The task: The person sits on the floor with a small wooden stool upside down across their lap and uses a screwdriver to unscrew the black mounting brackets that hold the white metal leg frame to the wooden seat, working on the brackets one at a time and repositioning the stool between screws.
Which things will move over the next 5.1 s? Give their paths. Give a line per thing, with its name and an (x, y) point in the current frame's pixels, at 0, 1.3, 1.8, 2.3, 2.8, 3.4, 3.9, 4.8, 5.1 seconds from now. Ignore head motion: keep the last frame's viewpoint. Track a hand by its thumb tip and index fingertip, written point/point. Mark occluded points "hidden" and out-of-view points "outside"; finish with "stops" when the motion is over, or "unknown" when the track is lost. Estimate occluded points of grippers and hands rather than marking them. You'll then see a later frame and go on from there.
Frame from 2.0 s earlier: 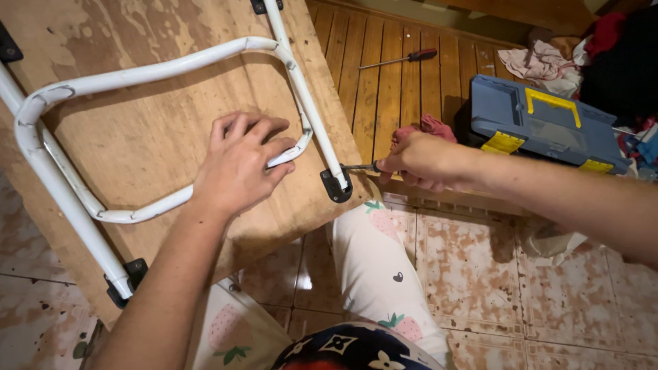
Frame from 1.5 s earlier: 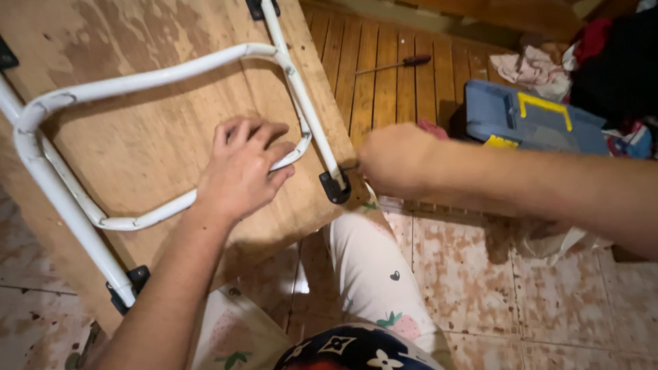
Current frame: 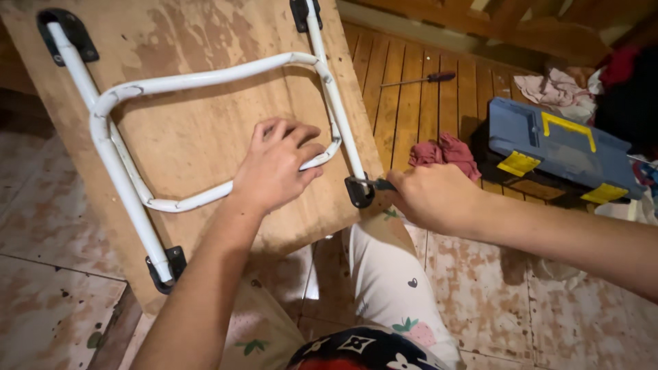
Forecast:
green-handled screwdriver: (378, 184) (376, 181) (372, 174) (411, 204) (403, 204) (388, 200) (393, 205) (388, 210) (385, 207)
right hand: (387, 199)/(403, 191) (383, 189)/(392, 188) (391, 189)/(398, 181) (417, 210)/(424, 209) (410, 208)/(414, 209) (405, 219)/(413, 211) (406, 217)/(411, 213) (392, 214)/(408, 222) (391, 210)/(401, 215)

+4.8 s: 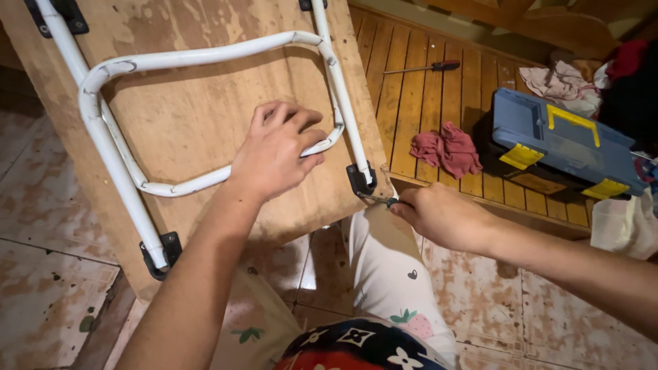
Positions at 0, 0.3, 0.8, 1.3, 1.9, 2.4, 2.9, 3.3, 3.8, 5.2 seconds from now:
green-handled screwdriver: (390, 202) (387, 199) (384, 192) (386, 205) (385, 206) (407, 194) (405, 172) (402, 177) (401, 175) (403, 169)
right hand: (394, 207)/(410, 215) (393, 202)/(403, 208) (385, 199)/(405, 200) (391, 220)/(398, 208) (405, 224)/(416, 232) (420, 211)/(432, 200) (411, 181)/(414, 175) (408, 183)/(412, 182) (409, 181)/(412, 175) (408, 172)/(413, 158)

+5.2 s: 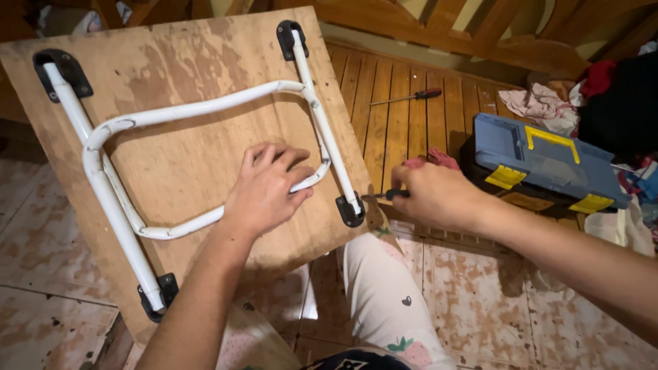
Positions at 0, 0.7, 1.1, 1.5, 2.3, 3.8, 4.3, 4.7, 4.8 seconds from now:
green-handled screwdriver: (390, 194) (389, 193) (387, 200) (380, 190) (382, 191) (366, 204) (366, 200) (362, 200) (367, 201)
right hand: (394, 197)/(398, 183) (397, 196)/(398, 186) (394, 207)/(405, 203) (391, 186)/(404, 200) (384, 198)/(384, 190) (374, 207)/(379, 202) (376, 206)/(381, 200) (369, 214)/(367, 207) (364, 208)/(379, 221)

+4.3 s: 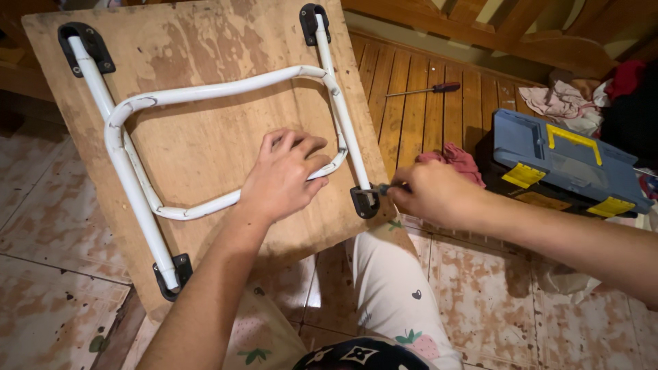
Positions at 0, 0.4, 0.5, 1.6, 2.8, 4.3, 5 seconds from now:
green-handled screwdriver: (382, 189) (378, 189) (383, 190) (378, 193) (374, 191) (388, 217) (387, 218)
right hand: (393, 195)/(398, 190) (386, 203)/(383, 196) (380, 197)/(394, 210) (388, 203)/(392, 203) (397, 211)/(392, 195) (392, 224)/(396, 214) (396, 233)/(391, 219)

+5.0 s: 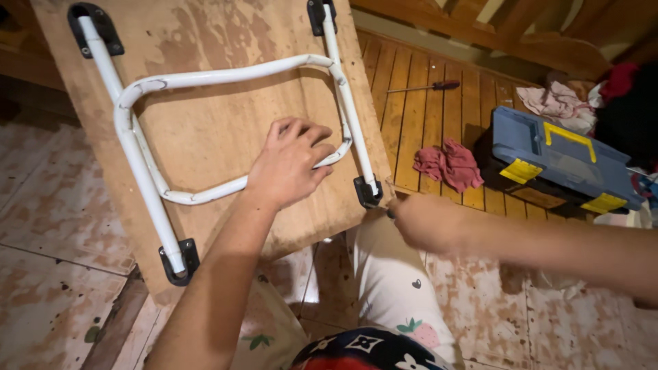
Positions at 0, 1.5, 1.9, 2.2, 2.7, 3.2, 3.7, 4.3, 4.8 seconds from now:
green-handled screwdriver: (390, 213) (411, 214) (412, 206) (401, 212) (410, 184) (406, 184) (401, 185) (409, 173) (387, 191)
right hand: (399, 228)/(394, 214) (414, 217)/(416, 216) (413, 208)/(412, 212) (426, 226)/(425, 216) (414, 192)/(423, 193) (407, 185)/(419, 191) (410, 201)/(410, 194) (430, 190)/(426, 178) (390, 203)/(400, 185)

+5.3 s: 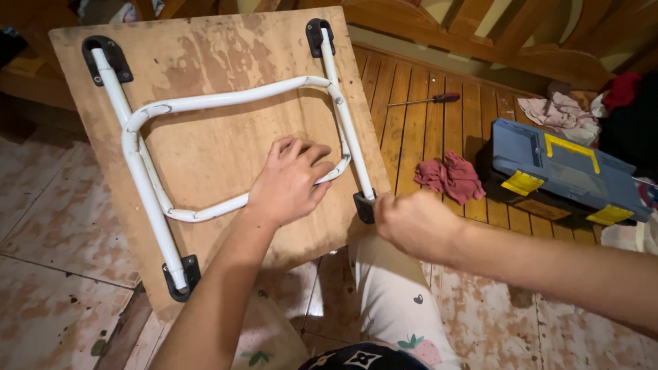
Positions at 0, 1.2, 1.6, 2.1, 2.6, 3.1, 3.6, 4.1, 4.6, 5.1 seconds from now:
small wooden stool with white folding legs: (236, 142) (236, 141) (237, 139) (247, 147) (262, 145) (246, 140) (262, 135) (265, 142) (260, 142) (251, 144)
green-handled screwdriver: (377, 206) (379, 199) (378, 196) (378, 203) (382, 200) (389, 157) (460, 150) (368, 219) (282, 250) (281, 254)
left hand: (327, 186)/(330, 169) (327, 184)/(329, 168) (328, 183)/(329, 168) (327, 189)/(329, 168) (155, 223)/(171, 215) (168, 235)/(181, 226) (177, 232)/(194, 224) (196, 230)/(197, 223) stops
right hand: (399, 222)/(399, 210) (406, 210)/(395, 189) (403, 216)/(392, 198) (400, 225)/(389, 202) (408, 215)/(395, 199) (402, 168)/(401, 158) (462, 160)/(453, 165) (381, 230)/(377, 220) (290, 253)/(301, 254) (289, 259)/(296, 255)

